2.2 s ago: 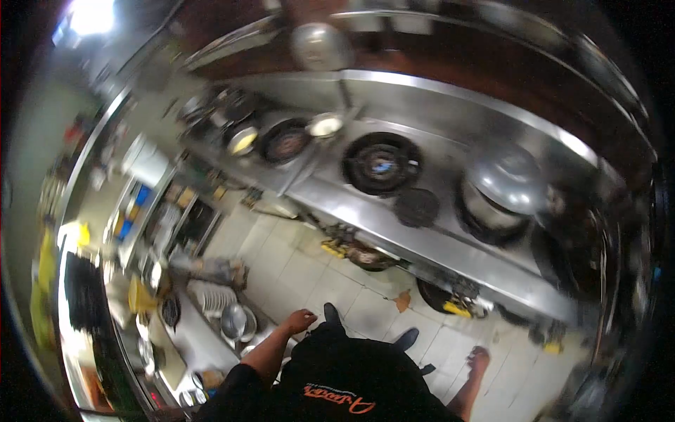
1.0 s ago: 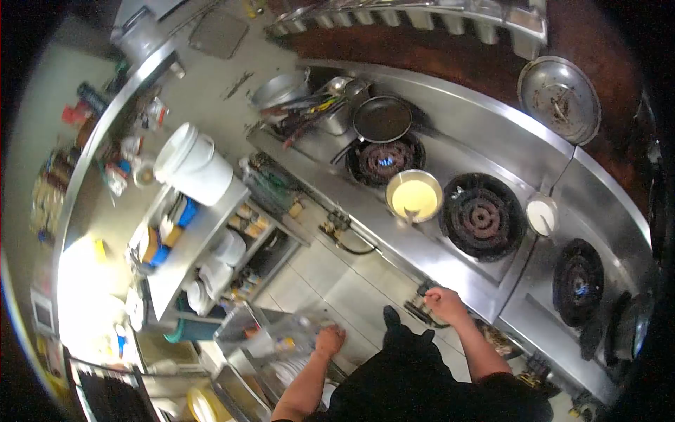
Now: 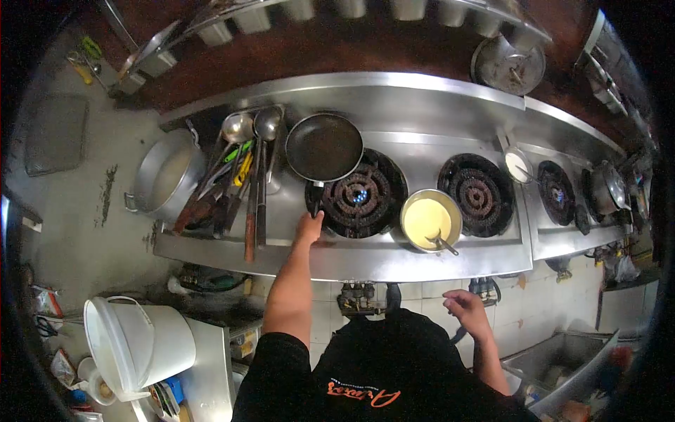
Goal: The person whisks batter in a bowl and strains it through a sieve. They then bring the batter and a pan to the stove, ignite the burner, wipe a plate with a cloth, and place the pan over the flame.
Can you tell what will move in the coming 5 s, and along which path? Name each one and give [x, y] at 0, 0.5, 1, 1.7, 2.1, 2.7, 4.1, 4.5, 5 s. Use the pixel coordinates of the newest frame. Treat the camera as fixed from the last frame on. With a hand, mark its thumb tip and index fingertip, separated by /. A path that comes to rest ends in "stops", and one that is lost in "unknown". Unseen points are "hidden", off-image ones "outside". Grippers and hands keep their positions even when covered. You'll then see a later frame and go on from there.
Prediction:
black frying pan: [324, 149] [348, 180] [358, 187] [347, 201] [347, 201] hidden hidden hidden hidden
left hand: [320, 210]/[311, 213] [344, 251]/[337, 259] [357, 257]/[349, 268] [335, 372]/[336, 378] [313, 392]/[321, 394] outside outside outside outside
right hand: [447, 303]/[446, 298] [439, 288]/[439, 282] [446, 273]/[447, 268] [382, 309]/[378, 302] [292, 356]/[289, 351] [224, 413]/[227, 407] outside outside unknown

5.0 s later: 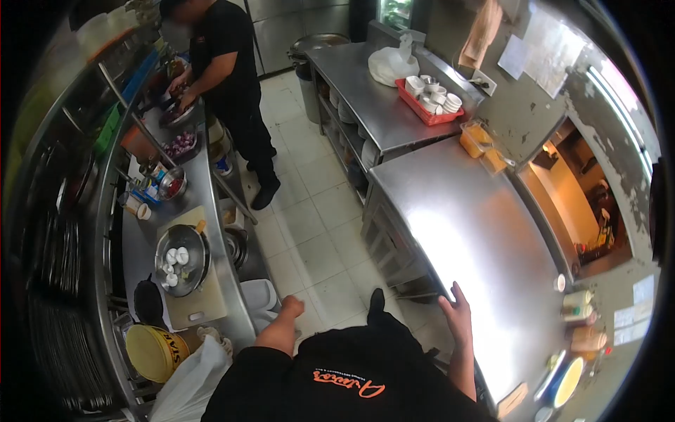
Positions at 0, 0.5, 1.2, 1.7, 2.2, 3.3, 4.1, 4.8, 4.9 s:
white round plate: hidden [370, 162] [370, 162] [365, 154] [308, 150] outside outside outside outside
left hand: [307, 304]/[298, 305] [339, 196]/[333, 205] [369, 155]/[366, 159] [371, 137]/[374, 140] [298, 153]/[298, 153] outside outside unknown
right hand: [441, 297]/[456, 282] [387, 139]/[391, 132] [369, 137]/[373, 128] [369, 136]/[375, 130] [371, 130]/[380, 130] outside outside unknown

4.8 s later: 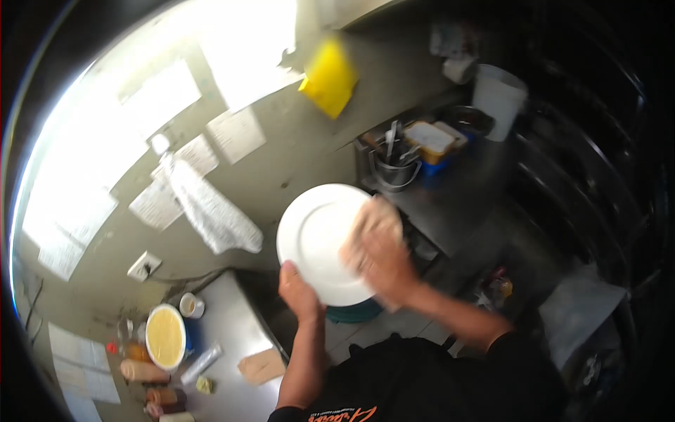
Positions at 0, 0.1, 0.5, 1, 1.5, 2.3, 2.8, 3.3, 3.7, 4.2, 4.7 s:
white round plate: [337, 244] [343, 242] [287, 280] [419, 248] [497, 203] [548, 165] [563, 161] [566, 156] [555, 149] [546, 151] [545, 151]
peach wiping cloth: [371, 232] [352, 253] [357, 217] [357, 221] [357, 221] hidden hidden hidden hidden hidden hidden
wooden-handled metal ladle: hidden hidden hidden hidden hidden [560, 119] [560, 119] [559, 118] [551, 108] stops
left hand: [288, 263]/[303, 255] [297, 264]/[310, 260] [254, 304]/[257, 292] [376, 261]/[367, 259] [480, 210]/[477, 219] [539, 155]/[537, 156] [548, 139]/[547, 150] [563, 125]/[564, 126] [545, 94]/[552, 101] [551, 104]/[545, 105] [564, 153]/[562, 156]
right hand: [360, 268]/[358, 240] [344, 286]/[341, 254] [352, 234]/[358, 214] [468, 233]/[452, 237] [524, 188]/[513, 195] [565, 177]/[561, 181] [575, 173]/[572, 174] [575, 167]/[574, 168] [565, 158]/[563, 159] [556, 159]/[553, 160] [573, 170]/[571, 174]

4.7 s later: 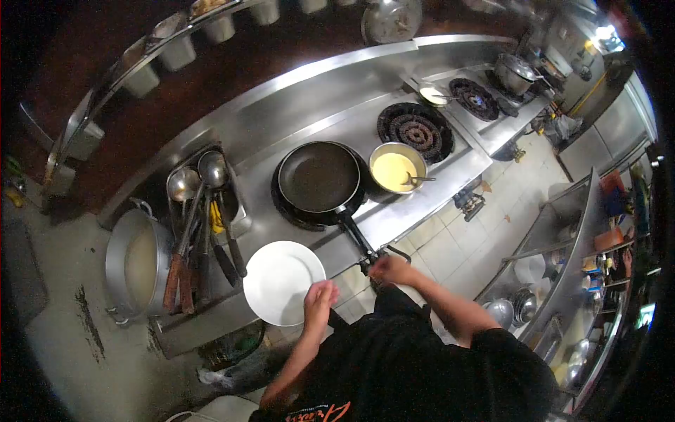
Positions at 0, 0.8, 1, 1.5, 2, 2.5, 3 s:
black frying pan: [319, 178] [296, 161] [304, 162] [324, 178] [324, 176] [320, 176] [318, 176]
left hand: [327, 284]/[329, 281] [344, 213]/[350, 229] [348, 217]/[352, 232] [359, 239]/[361, 254] [378, 281]/[375, 286] [358, 242]/[361, 246] [352, 216]/[364, 229]
right hand: [373, 269]/[374, 271] [423, 175]/[428, 179] [426, 172]/[430, 174] [410, 194]/[412, 190] [359, 235]/[354, 225] [371, 234]/[360, 218] [398, 247]/[402, 247]

